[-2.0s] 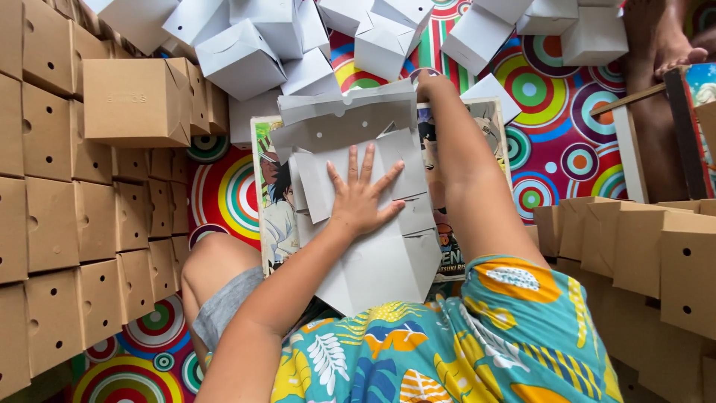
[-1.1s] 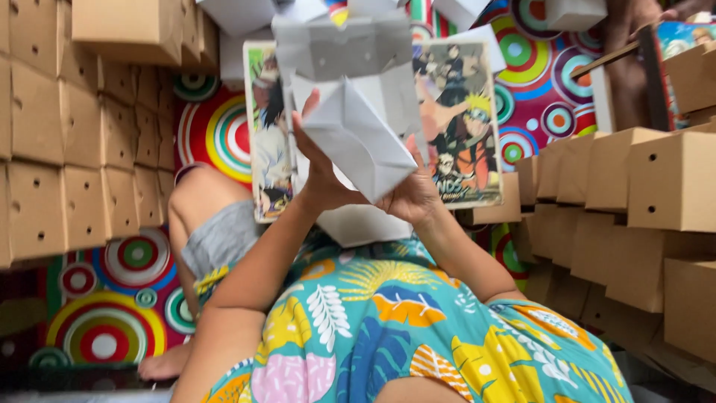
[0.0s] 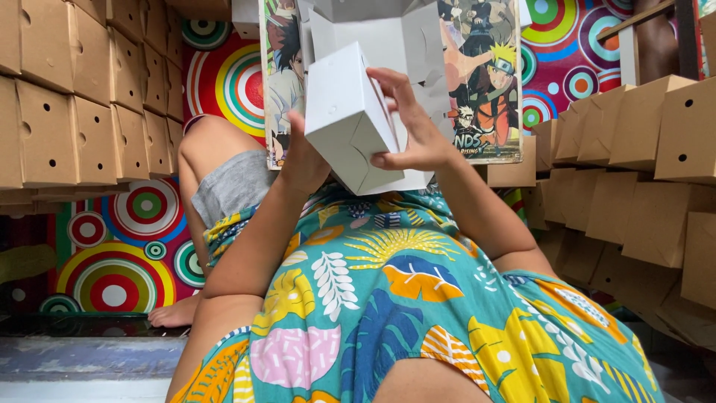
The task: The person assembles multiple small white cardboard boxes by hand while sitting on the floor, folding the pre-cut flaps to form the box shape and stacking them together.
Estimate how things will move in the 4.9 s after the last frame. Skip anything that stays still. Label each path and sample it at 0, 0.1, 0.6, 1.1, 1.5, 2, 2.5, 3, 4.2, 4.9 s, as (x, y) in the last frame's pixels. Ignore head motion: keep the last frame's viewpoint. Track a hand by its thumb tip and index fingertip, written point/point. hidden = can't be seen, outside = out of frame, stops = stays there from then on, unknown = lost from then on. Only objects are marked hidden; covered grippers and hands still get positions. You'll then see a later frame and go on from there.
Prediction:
white cardboard box: (351, 118) (348, 121) (363, 133) (337, 115) (340, 113) (347, 94) (385, 138) (388, 136) (391, 130) (360, 112)
left hand: (292, 116)/(350, 89) (336, 151)/(309, 79) (323, 147)/(321, 69) (268, 94)/(350, 76) (315, 121)/(337, 100) (322, 136)/(288, 79) (384, 197)/(369, 141) (383, 194)/(374, 142) (382, 194)/(371, 145) (363, 172)/(329, 126)
right hand: (374, 160)/(371, 75) (368, 151)/(373, 74) (429, 143)/(398, 66) (389, 184)/(385, 85) (353, 177)/(355, 117) (382, 145)/(378, 118) (389, 133)/(378, 103) (413, 109)/(408, 134) (438, 99)/(418, 98) (395, 133)/(400, 128)

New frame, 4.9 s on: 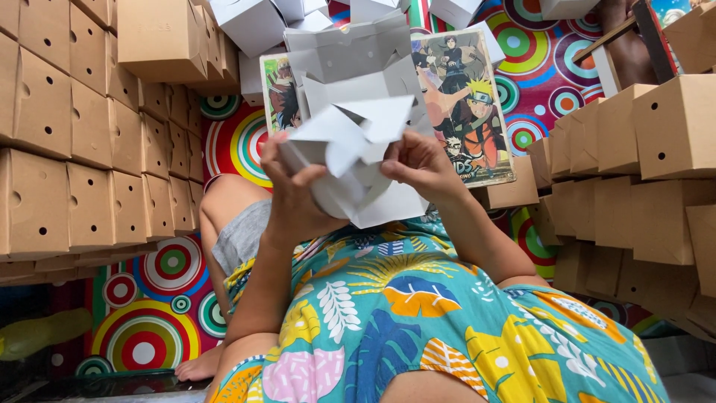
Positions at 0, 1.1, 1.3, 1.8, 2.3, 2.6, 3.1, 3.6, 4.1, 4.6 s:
white cardboard box: (349, 154) (328, 158) (335, 156) (340, 156) (278, 157) (294, 148) (359, 113) (364, 116) (373, 118) (380, 111)
stack of flat white box blanks: (356, 81) (356, 81) (356, 81) (356, 81) (356, 81) (356, 81) (356, 81) (365, 112) (374, 117) (382, 110)
left hand: (359, 206)/(322, 169) (342, 205)/(278, 128) (347, 206)/(285, 129) (345, 203)/(288, 127) (295, 189)/(232, 155) (244, 170)/(253, 127) (299, 90)/(283, 69) (347, 120)/(292, 74) (323, 117)/(310, 95) (324, 121)/(306, 97)
right hand: (382, 168)/(386, 164) (397, 141)/(400, 147) (372, 172)/(379, 172) (417, 133)/(410, 149) (354, 197)/(360, 194) (361, 174)/(354, 153) (406, 129)/(399, 88) (398, 113)/(411, 86) (416, 116)/(417, 91) (408, 40)/(414, 14)

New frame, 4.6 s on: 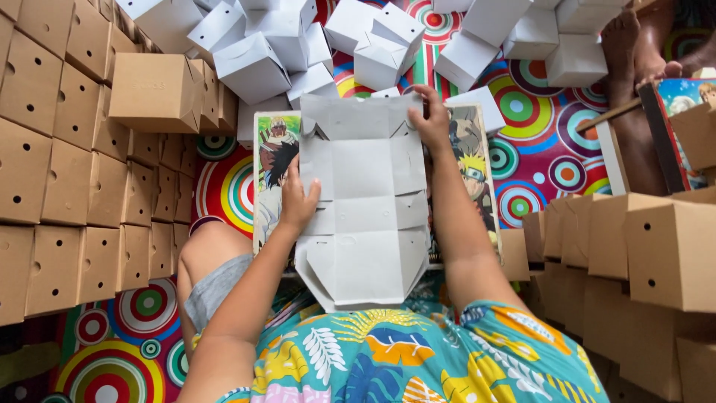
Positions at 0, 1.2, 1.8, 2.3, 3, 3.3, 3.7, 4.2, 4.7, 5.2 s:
white cardboard box with holes: (252, 67) (252, 67) (281, 74) (370, 303) (332, 268) (333, 270) (317, 283) (305, 285) (287, 261) (339, 252)
left hand: (316, 180)/(301, 154) (267, 104)/(249, 52) (288, 119)/(244, 79) (344, 321)/(334, 263) (359, 316)/(289, 248) (358, 322)/(307, 256) (337, 339)/(295, 274) (295, 324)/(256, 260) (304, 305)/(227, 268) (270, 299)/(276, 237)
right hand: (410, 107)/(417, 83) (453, 90)/(473, 82) (495, 231)/(494, 228) (403, 346)/(382, 267) (348, 320)/(368, 265) (351, 328)/(373, 264) (347, 330)/(365, 260) (386, 303)/(383, 234) (611, 283)/(584, 237) (392, 254)/(396, 222)

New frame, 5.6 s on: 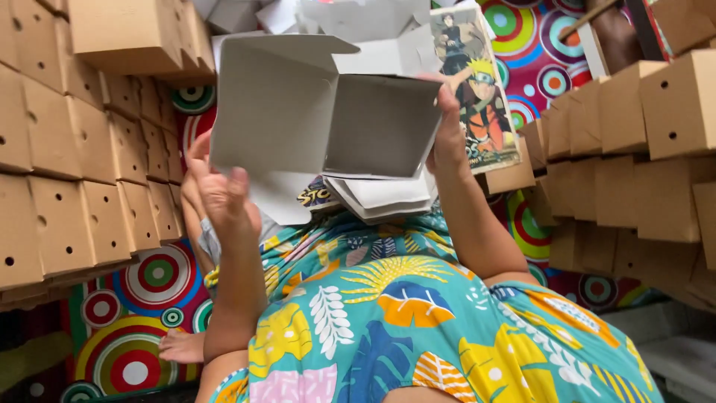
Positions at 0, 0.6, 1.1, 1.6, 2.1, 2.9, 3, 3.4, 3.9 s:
white cardboard box with holes: (330, 123) (351, 145) (331, 139) (324, 144) (377, 170) (323, 158) (329, 159) (311, 149) (306, 150)
left hand: (241, 171)/(204, 135) (370, 192)/(263, 152) (354, 189)/(325, 165) (351, 192)/(319, 173) (369, 250)/(375, 217) (358, 244)/(258, 143) (361, 231)/(263, 152) (339, 208)/(254, 145) (297, 177)/(266, 141)
right hand: (442, 83)/(411, 73) (389, 130)/(350, 149) (343, 166)/(360, 154) (373, 154)/(380, 152) (366, 188)/(370, 173) (355, 208)/(354, 198) (347, 214)/(345, 205) (351, 188)/(365, 188) (360, 192)/(372, 193)

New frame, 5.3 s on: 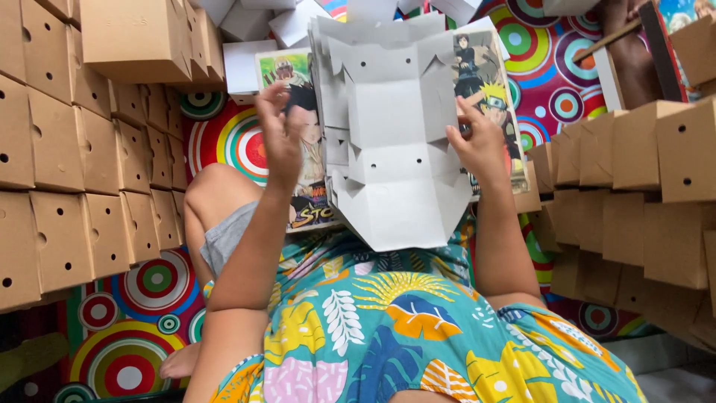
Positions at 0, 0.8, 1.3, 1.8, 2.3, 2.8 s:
white cardboard box: outside outside outside (326, 38) (218, 153) (215, 89)
left hand: (297, 110)/(283, 86) (399, 186)/(391, 144) (393, 165)/(388, 141) (299, 220)/(252, 197) (259, 268)/(271, 267) (327, 258)/(342, 264)
right hand: (451, 126)/(459, 97) outside outside (368, 75)/(378, 27) (259, 178)/(256, 111) (228, 127)/(256, 74)

